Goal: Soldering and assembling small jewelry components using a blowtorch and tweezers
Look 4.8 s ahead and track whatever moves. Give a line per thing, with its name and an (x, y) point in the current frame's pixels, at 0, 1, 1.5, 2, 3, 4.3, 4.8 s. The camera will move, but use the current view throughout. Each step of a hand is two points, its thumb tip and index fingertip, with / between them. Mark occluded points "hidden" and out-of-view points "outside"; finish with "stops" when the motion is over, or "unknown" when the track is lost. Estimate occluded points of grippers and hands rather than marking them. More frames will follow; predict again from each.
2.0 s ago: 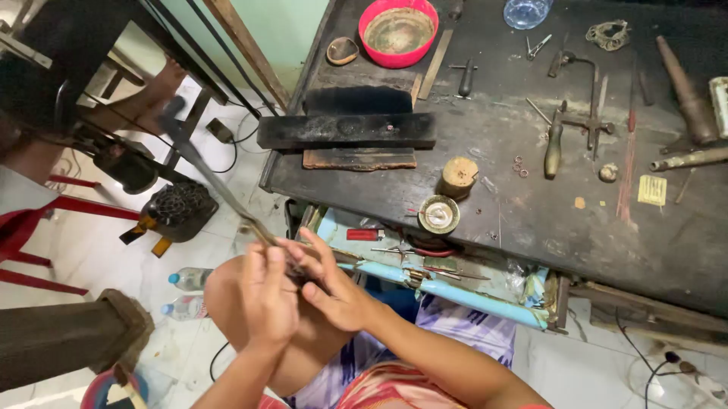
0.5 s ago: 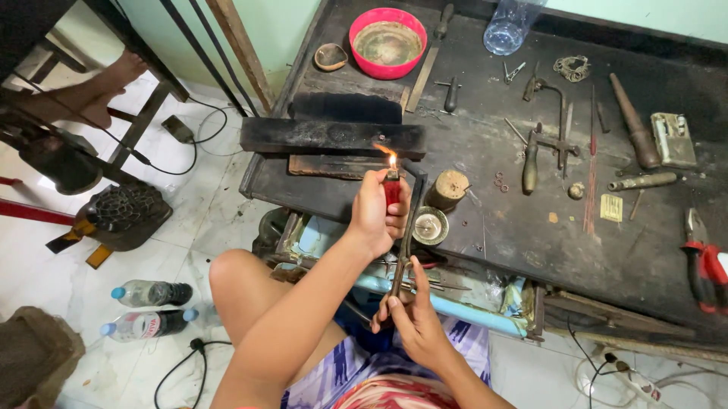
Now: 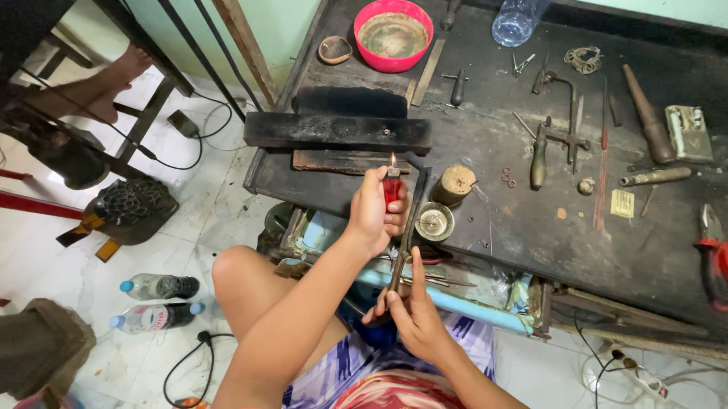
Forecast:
metal blowtorch: (406, 236) (397, 230) (343, 193) (356, 185) (348, 179) stops
red lighter: (391, 187) (359, 212) (344, 223) stops
left hand: (383, 167)/(396, 194) (364, 250)/(356, 239) (335, 233)/(329, 204) (345, 229)/(344, 199) (330, 230)/(333, 192) stops
right hand: (390, 297)/(415, 248) (378, 292)/(400, 240) (403, 295)/(392, 261) (527, 266)/(530, 256) (532, 253)/(536, 247) (540, 249)/(521, 258) (538, 250)/(521, 259)

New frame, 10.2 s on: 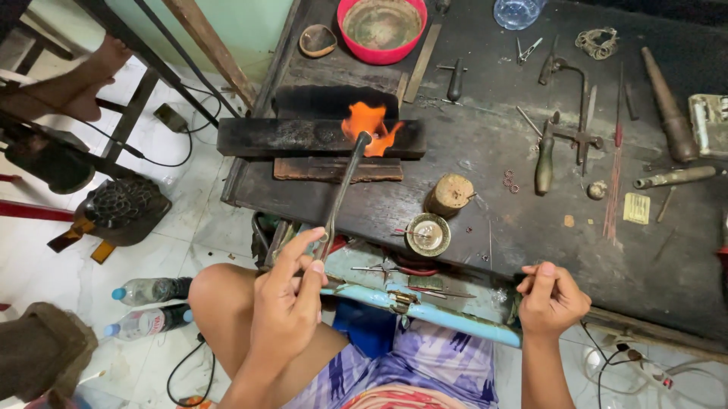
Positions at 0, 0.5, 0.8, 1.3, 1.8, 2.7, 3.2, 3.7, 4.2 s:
metal blowtorch: (334, 214) (352, 203) (332, 198) (339, 196) (340, 200) (340, 196) (326, 197) (328, 209) (339, 213)
left hand: (318, 271)/(322, 233) (332, 257)/(338, 221) (315, 253)/(316, 216) (320, 252)/(323, 214) (319, 257)/(324, 219) (319, 254)/(322, 218) (310, 254)/(309, 217) (312, 266)/(311, 229) (322, 267)/(322, 232)

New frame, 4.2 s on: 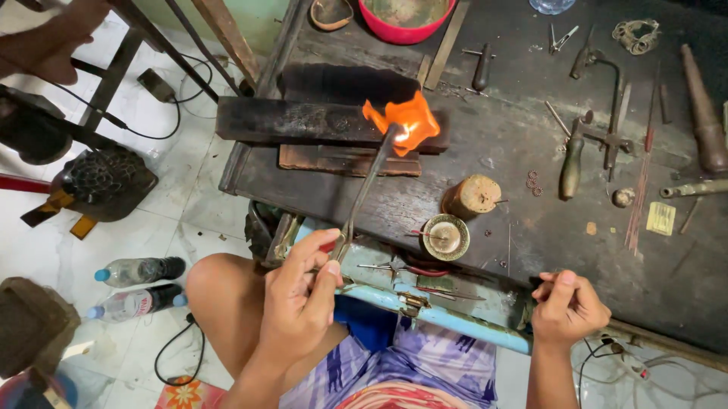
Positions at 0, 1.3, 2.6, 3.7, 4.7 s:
metal blowtorch: (355, 212) (334, 206) (321, 201) (402, 223) (405, 217)
left hand: (334, 273)/(335, 234) (319, 262)/(313, 225) (309, 246)/(302, 207) (377, 279)/(393, 244) (383, 275)/(402, 241)

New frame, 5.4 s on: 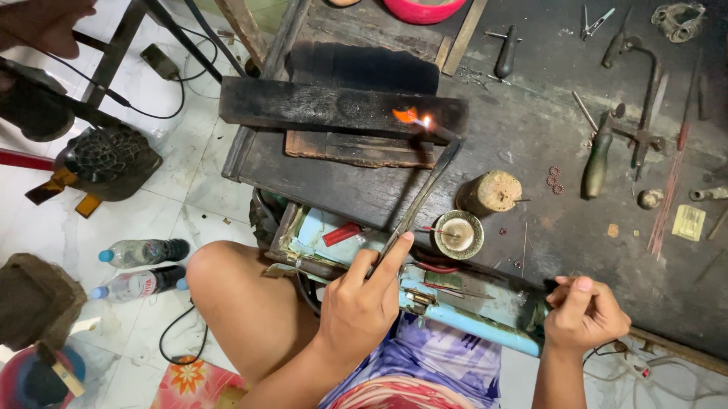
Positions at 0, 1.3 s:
metal blowtorch: (415, 209) (355, 200)
left hand: (389, 271)/(408, 237) (343, 246)/(336, 207)
right hand: (586, 279)/(570, 283) (604, 283)/(580, 291)

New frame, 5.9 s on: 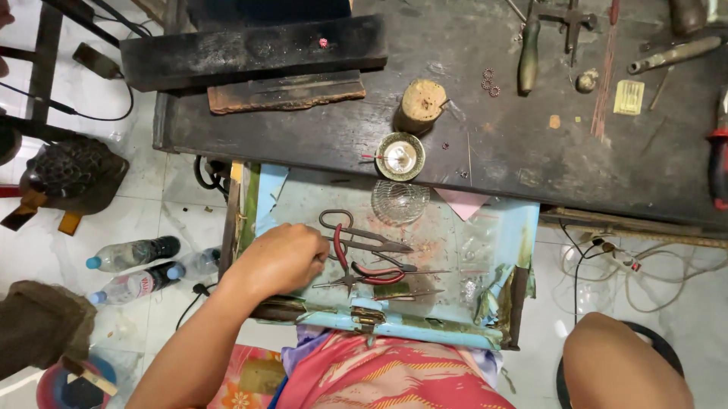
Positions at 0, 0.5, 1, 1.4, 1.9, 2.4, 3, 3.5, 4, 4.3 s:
metal tweezers: hidden (325, 261) (326, 150) (311, 130) (285, 56) (295, 49) (301, 52) (410, 221) (405, 215) (364, 211)
left hand: (317, 272)/(314, 267) (305, 277)/(309, 277) (323, 157)/(318, 154) (316, 130)/(318, 127) (288, 51)/(293, 54) (300, 46)/(304, 48) (304, 44)/(310, 48) (414, 217)/(420, 221) (408, 207)/(420, 206) (388, 198)/(388, 196)

